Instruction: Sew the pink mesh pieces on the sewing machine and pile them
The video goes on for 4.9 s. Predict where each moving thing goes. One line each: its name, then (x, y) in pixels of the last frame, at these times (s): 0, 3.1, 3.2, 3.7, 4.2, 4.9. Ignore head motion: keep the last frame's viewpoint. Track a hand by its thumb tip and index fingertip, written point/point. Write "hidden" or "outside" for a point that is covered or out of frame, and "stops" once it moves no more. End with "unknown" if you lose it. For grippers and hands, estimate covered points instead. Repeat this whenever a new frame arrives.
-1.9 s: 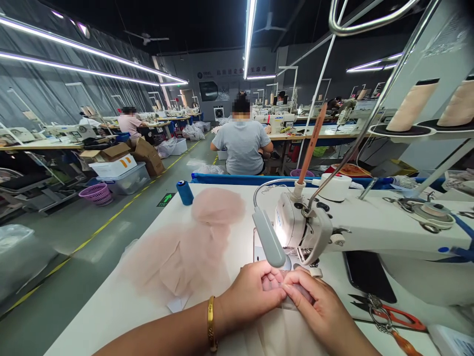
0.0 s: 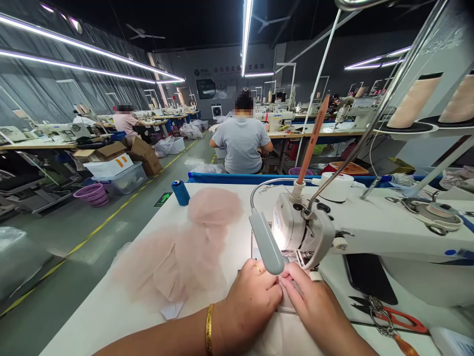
pink mesh piece: (284, 320) hidden hidden (284, 280) (282, 298) (283, 290)

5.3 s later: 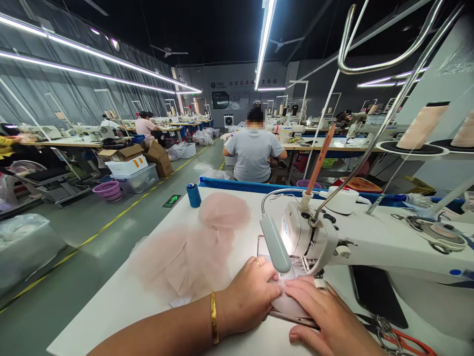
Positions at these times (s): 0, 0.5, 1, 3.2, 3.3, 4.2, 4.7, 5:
pink mesh piece: (289, 295) (286, 284) (287, 294) hidden hidden (287, 281) (291, 305) (287, 302)
left hand: (270, 296)/(271, 298) (272, 283)/(278, 291) (271, 301)/(270, 309) unknown
right hand: (291, 318)/(284, 295) (301, 285)/(292, 289) (297, 308)/(291, 314) (284, 276)/(289, 278) unknown

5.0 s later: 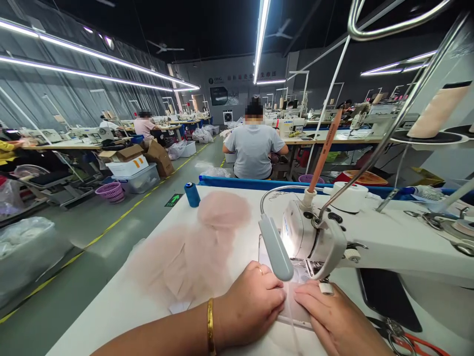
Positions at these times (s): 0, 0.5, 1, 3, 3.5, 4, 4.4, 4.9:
pink mesh piece: (290, 305) (290, 304) (290, 301) hidden hidden (289, 293) (284, 316) (287, 321)
right hand: (316, 307)/(300, 308) (316, 311)/(294, 306) (317, 306)/(291, 295) unknown

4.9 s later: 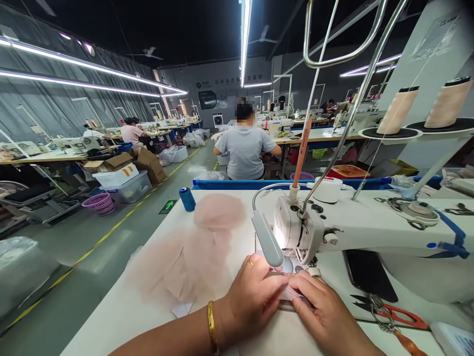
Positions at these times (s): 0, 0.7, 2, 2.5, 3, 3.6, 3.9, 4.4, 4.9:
pink mesh piece: (284, 309) (284, 306) (285, 308) (280, 286) (295, 298) (289, 308) (290, 308) (292, 312) (291, 299)
right hand: (293, 291)/(290, 299) (294, 289)/(293, 294) (298, 293)/(288, 293) (286, 299)/(293, 298) (299, 288)/(308, 299) (298, 290)/(286, 288) (297, 285)/(280, 279) (297, 282)/(283, 276) (298, 280)/(285, 274)

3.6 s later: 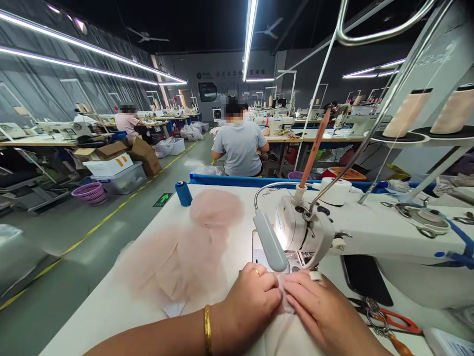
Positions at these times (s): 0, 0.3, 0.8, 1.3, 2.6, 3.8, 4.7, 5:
pink mesh piece: (284, 311) (286, 311) (288, 315) (287, 301) (284, 300) (288, 293) (285, 287) (285, 286)
left hand: (284, 302)/(273, 306) (283, 306)/(275, 300) (283, 305)/(278, 291) (285, 306)/(278, 288) (279, 295)/(279, 284) (275, 297)/(276, 305) (273, 291)/(270, 298) (270, 292)/(266, 300)
right hand: (295, 293)/(283, 290) (294, 287)/(277, 281) (293, 284)/(279, 277) (295, 282)/(281, 275) (290, 301)/(280, 288) (297, 320)/(301, 326) (295, 308)/(284, 302) (294, 308)/(283, 302)

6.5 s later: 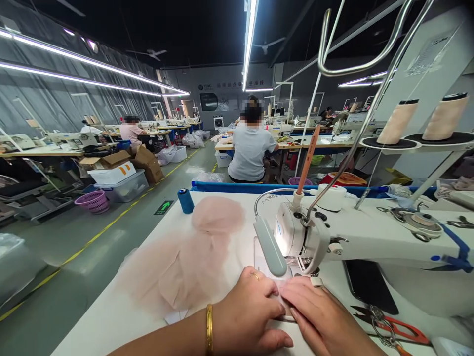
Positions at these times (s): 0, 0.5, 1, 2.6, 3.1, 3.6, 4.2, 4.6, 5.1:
pink mesh piece: (281, 295) (281, 294) (278, 288) (225, 199) (218, 219) stops
pink mesh piece: hidden hidden hidden hidden (188, 254) (242, 333) outside (270, 324) (283, 323)
left hand: (292, 354)/(276, 320) (287, 335)/(274, 319) (280, 310)/(274, 314) (228, 188)/(228, 190) (192, 212)/(190, 211) outside (259, 338)/(251, 334) (246, 348)/(240, 316) (278, 304)/(273, 300)
right hand: (300, 309)/(281, 297) (307, 308)/(288, 306) (305, 303)/(285, 291) unknown

